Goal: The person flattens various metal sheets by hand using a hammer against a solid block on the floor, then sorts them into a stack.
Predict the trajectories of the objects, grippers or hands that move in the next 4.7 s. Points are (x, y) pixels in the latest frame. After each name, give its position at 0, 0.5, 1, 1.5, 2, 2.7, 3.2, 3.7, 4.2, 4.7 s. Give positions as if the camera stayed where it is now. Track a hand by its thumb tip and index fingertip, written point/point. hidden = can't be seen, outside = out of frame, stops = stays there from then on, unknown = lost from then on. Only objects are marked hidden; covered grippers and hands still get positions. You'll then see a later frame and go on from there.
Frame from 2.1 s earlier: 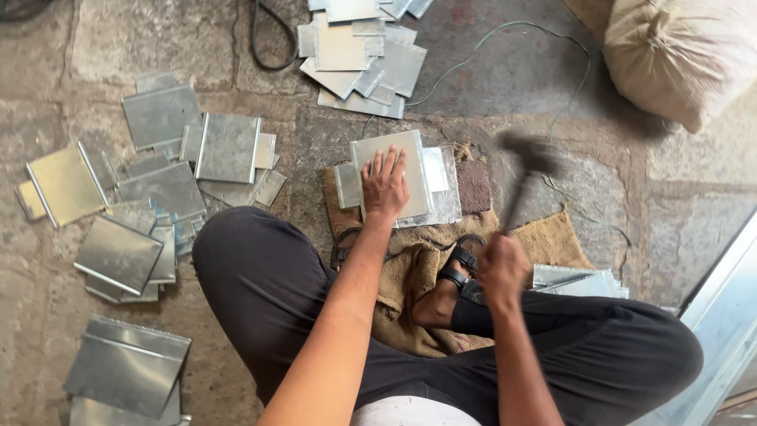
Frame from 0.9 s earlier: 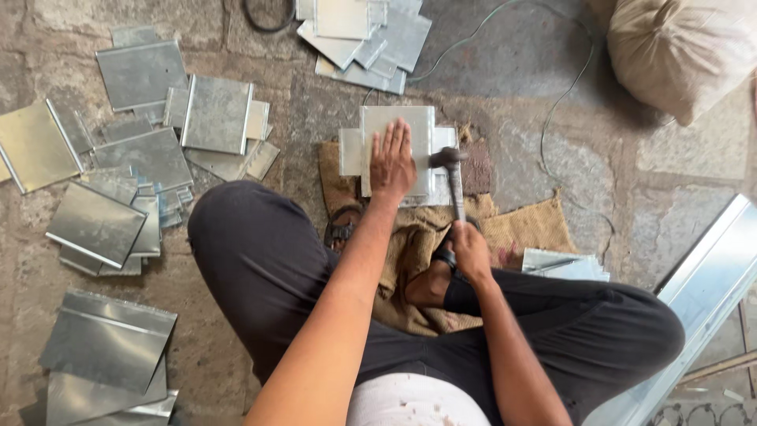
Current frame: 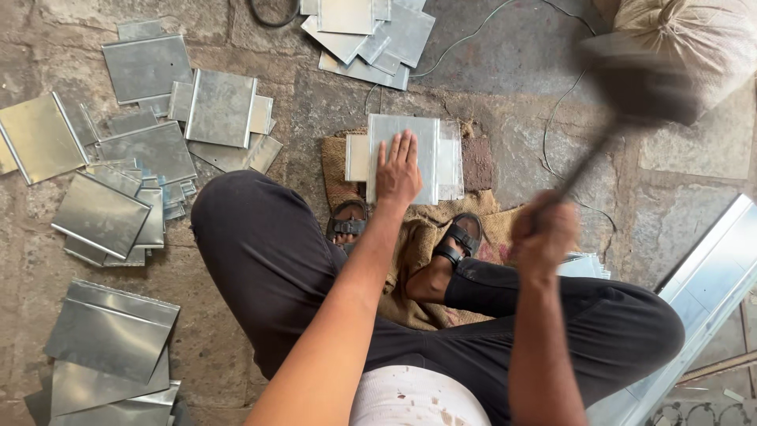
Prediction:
hammer: (601, 142) (479, 157) (459, 172) (471, 152) (485, 164) (488, 179) (461, 200) (476, 176) (491, 151) (477, 178)
metal sheet with side tabs: (402, 160) (403, 168) (402, 173) (403, 172) (401, 139) (400, 135) (401, 134) (398, 148) (397, 152) (397, 142)
left hand: (412, 159)/(414, 130) (416, 175)/(413, 142) (417, 177)/(412, 147) (415, 171)/(414, 142) (412, 140)/(410, 108) (409, 130)/(411, 101) (412, 129)/(412, 99) (411, 151)/(409, 118) (407, 151)/(408, 118) (410, 141)/(409, 108)
right hand: (558, 205)/(528, 218) (481, 203)/(472, 217) (467, 198)/(466, 219) (473, 188)/(468, 206) (480, 204)/(472, 217) (484, 224)/(474, 241) (467, 231)/(460, 241) (478, 213)/(474, 229) (487, 184)/(476, 200) (479, 213)/(473, 229)

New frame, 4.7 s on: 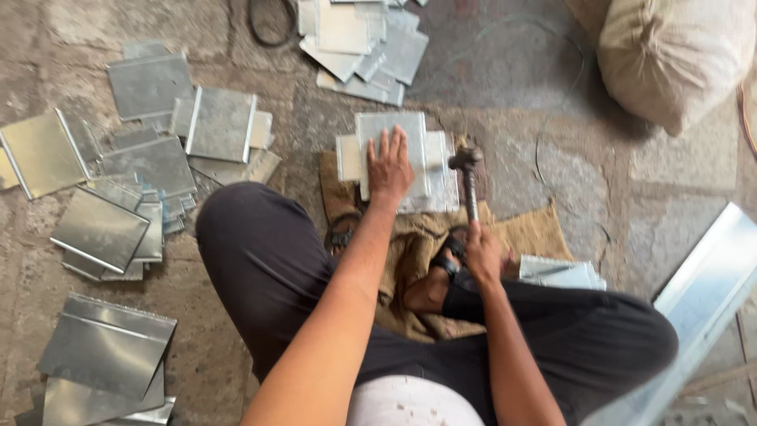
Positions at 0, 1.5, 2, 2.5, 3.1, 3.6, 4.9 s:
hammer: (470, 189) (442, 181) (482, 185) (478, 177) (452, 170) (471, 166) (474, 192)
metal sheet with side tabs: (392, 155) (390, 175) (386, 184) (384, 188) (389, 187) (389, 187) (389, 178)
left hand: (404, 155)/(402, 123) (410, 179)/(406, 146) (411, 176)/(408, 159) (413, 177)/(412, 150) (414, 177)/(413, 150) (411, 177)/(412, 150) (352, 149)/(356, 155)
right hand: (472, 224)/(467, 240) (452, 207)/(452, 223) (474, 213)/(460, 227) (468, 203)/(466, 194) (455, 198)/(457, 190) (467, 187)/(468, 177) (461, 196)/(484, 179)

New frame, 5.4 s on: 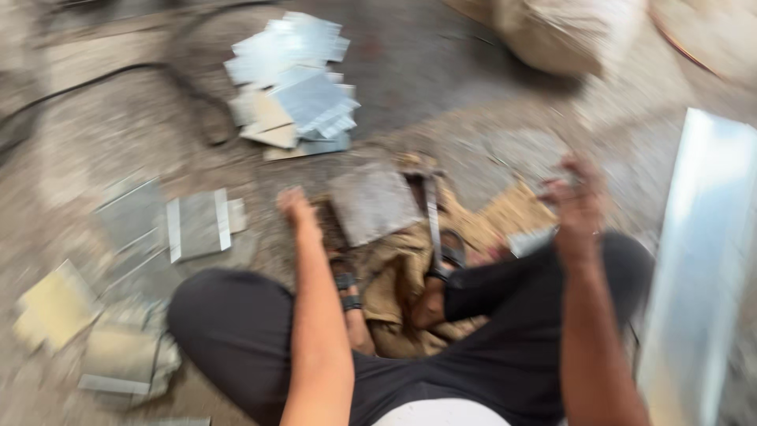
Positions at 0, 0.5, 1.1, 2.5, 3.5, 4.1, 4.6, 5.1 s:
hammer: (432, 211) (432, 211) (432, 211) (432, 211) (432, 211) (434, 201) (435, 198) (436, 171)
rectangular metal sheet with ridge: (532, 241) (532, 241) (613, 284) (603, 216) (375, 204) (362, 209) (361, 211) (360, 217)
left hand: (294, 177)/(281, 181) (305, 187)/(297, 181) (303, 198)/(297, 191) (318, 190)/(314, 182) (362, 198)/(327, 177) (346, 207)/(318, 204) (351, 215)/(316, 206) (345, 222)/(314, 213)
right hand: (555, 185)/(569, 160) (616, 328)/(631, 334) (588, 325)/(593, 335) (603, 208)/(609, 210) (397, 237)/(401, 229) (434, 207)/(422, 226) (433, 208)/(430, 226) (434, 213)/(437, 215)

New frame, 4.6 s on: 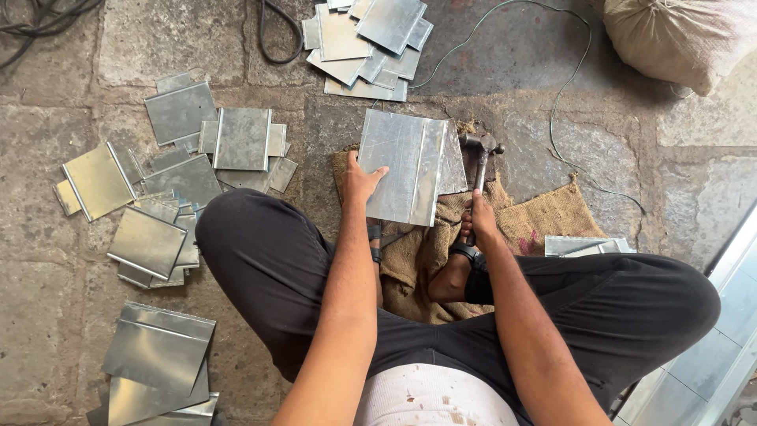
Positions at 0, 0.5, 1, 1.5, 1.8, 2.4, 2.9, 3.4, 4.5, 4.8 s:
hammer: (481, 173) (494, 144) (539, 94) (500, 122) (516, 128) (462, 163) (494, 142) (520, 123) (554, 143) (471, 150)
right hand: (476, 183)/(466, 201) (477, 188)/(479, 191) (529, 152)/(513, 161) (505, 168)/(491, 182) (494, 165)/(491, 174) (466, 177)/(467, 193) (483, 172)/(479, 185) (500, 167)/(484, 179) (517, 192)/(499, 201) (482, 191)/(476, 210)

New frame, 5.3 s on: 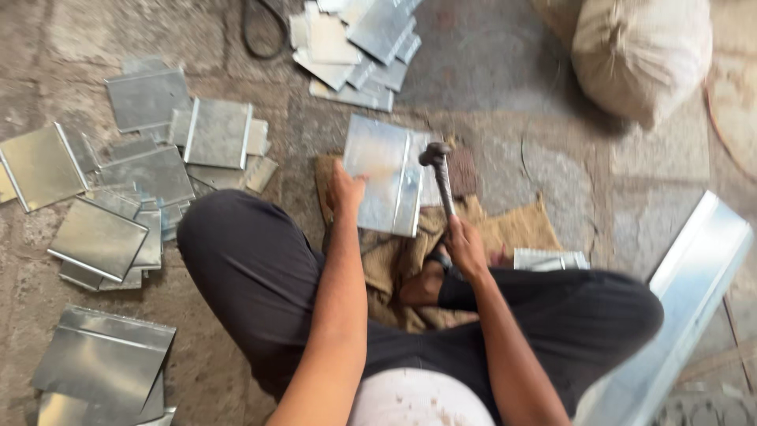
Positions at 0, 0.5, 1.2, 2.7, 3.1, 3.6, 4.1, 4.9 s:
hammer: (442, 183) (440, 190) (469, 162) (513, 219) (550, 183) (497, 181) (443, 209) (438, 189)
rectangular metal sheet with ridge: (384, 175) (385, 165) (387, 152) (380, 142) (379, 141) (376, 140) (373, 139) (381, 148)
left hand: (369, 169)/(342, 156) (369, 165)/(341, 157) (369, 150)/(346, 144) (362, 139)/(339, 140) (361, 139)/(339, 139) (357, 137)/(337, 137) (356, 136)/(334, 134) (360, 139)/(334, 127)
right hand: (452, 214)/(448, 232) (455, 212)/(451, 224) (473, 207)/(466, 223) (476, 231)/(467, 236) (518, 234)/(496, 245) (491, 235)/(477, 251) (450, 251)/(444, 264) (448, 214)/(447, 222)

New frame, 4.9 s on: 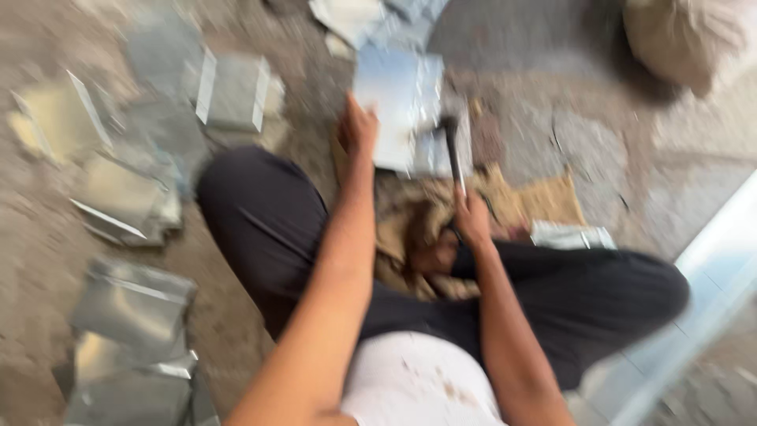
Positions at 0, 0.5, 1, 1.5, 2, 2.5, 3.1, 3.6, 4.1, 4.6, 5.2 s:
hammer: (454, 155) (465, 160) (456, 167) (454, 166) (481, 161) (506, 153) (473, 142) (512, 165) (593, 129) (521, 94) (502, 137)
rectangular metal sheet with ridge: (396, 110) (397, 108) (406, 114) (410, 119) (412, 118) (413, 132) (415, 145) (416, 146) (415, 156) (415, 156) (417, 137)
left hand: (375, 99)/(348, 86) (375, 100)/(351, 90) (388, 112)/(361, 102) (392, 113)/(364, 106) (392, 117)/(365, 110) (393, 132)/(365, 125) (395, 143)/(368, 134) (394, 146)/(370, 140) (391, 153)/(369, 145) (389, 156)/(369, 150) (391, 134)/(370, 128)
right hand: (463, 182)/(462, 190) (467, 198)/(459, 210) (461, 201)/(455, 220) (458, 198)/(453, 209) (471, 191)/(464, 200) (481, 182)/(470, 192) (473, 167)/(469, 182) (498, 196)/(485, 202) (546, 174)/(519, 174) (502, 155)/(484, 164) (491, 183)/(476, 192)

